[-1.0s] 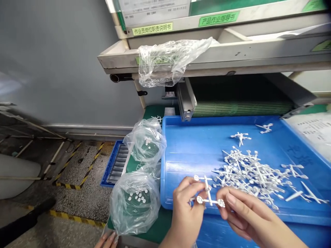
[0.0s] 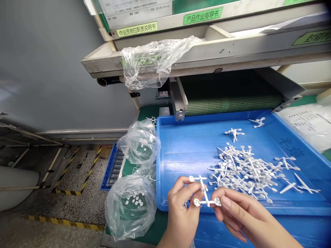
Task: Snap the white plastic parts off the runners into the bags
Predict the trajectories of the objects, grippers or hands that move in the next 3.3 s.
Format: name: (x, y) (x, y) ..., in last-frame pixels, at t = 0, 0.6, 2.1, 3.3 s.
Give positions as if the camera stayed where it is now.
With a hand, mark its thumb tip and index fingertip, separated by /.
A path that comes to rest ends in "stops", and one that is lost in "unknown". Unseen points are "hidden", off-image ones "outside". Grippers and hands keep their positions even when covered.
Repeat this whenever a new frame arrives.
white plastic runner: (204, 192) (208, 201) (199, 198) (196, 197)
left hand: (198, 191)/(208, 192) (204, 199)/(217, 207) (197, 194)/(203, 195) (193, 195)/(197, 193)
right hand: (219, 197)/(213, 211) (224, 186)/(222, 202) (231, 178)/(228, 181) (217, 185)/(228, 199)

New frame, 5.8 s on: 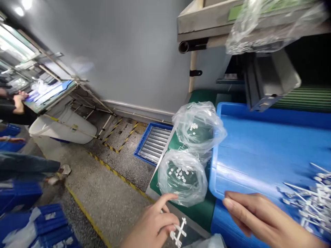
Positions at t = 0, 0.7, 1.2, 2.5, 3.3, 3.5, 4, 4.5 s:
white plastic runner: (180, 232) (193, 232) (194, 238) (190, 241) (181, 217) (190, 208) (217, 198) (221, 193)
small round white plastic parts: hidden hidden (188, 193) (195, 194) hidden hidden hidden hidden
left hand: (169, 224)/(177, 234) (173, 218)/(179, 223) (176, 221)/(185, 225) (177, 219)/(186, 222) (177, 208)/(182, 208) (187, 203)/(192, 202) (228, 198)/(234, 198) (244, 197)/(244, 197)

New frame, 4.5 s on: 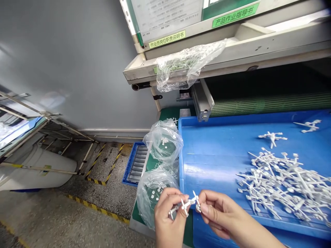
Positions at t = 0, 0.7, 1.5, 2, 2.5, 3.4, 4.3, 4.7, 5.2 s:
white plastic runner: (190, 203) (204, 190) (225, 194) stops
white plastic runner: hidden hidden (227, 210) (181, 201) (170, 204) (226, 214) (238, 218) (238, 216) (234, 218)
small round white plastic part: hidden hidden hidden hidden hidden (239, 201) (255, 210) (254, 210) (257, 219)
left hand: (188, 203)/(188, 203) (196, 188)/(204, 185) (250, 202)/(249, 198) (174, 184)/(178, 182) (155, 191)/(165, 179) (232, 213)/(240, 210) (246, 220)/(257, 222) (245, 218)/(254, 225) (244, 217)/(255, 227)
right hand: (200, 204)/(203, 213) (232, 196)/(231, 200) unknown

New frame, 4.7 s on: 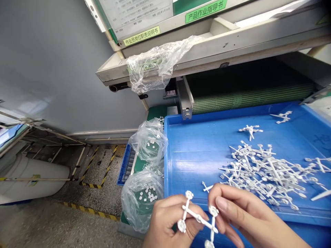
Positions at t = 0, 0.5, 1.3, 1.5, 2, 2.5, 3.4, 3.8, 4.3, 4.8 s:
white plastic runner: (199, 218) (194, 220) (196, 217) (196, 215) (194, 212) (193, 205) (193, 192) (189, 200) (162, 230) (145, 228)
small round white plastic part: (213, 211) (214, 220) (210, 214) (208, 213) (222, 196) hidden hidden hidden hidden hidden
left hand: (204, 220)/(213, 225) (201, 220)/(213, 227) (204, 221)/(210, 230) (202, 216)/(209, 223) (200, 213)/(205, 216) (196, 206)/(202, 205) (199, 195)/(204, 192) (182, 197)/(194, 191) (155, 228)/(164, 226) (138, 232)/(146, 228)
right hand: (211, 198)/(214, 216) (214, 212)/(215, 230) (205, 205)/(213, 224) (203, 201)/(212, 221) (220, 194)/(223, 202) (216, 191)/(215, 197) (206, 197)/(207, 211) (194, 195)/(207, 206) (161, 214)/(173, 225) (144, 217)/(149, 224)

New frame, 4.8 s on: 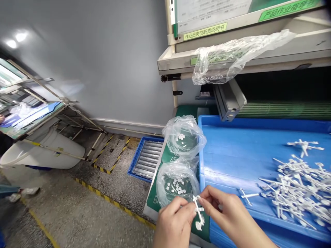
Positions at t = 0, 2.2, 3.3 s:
white plastic runner: (199, 211) (199, 215) (182, 190)
left hand: (191, 212)/(198, 212) (204, 209)/(207, 205) (176, 188)/(186, 183)
right hand: (198, 200)/(203, 209) (213, 212)/(202, 198) (187, 196)/(189, 201)

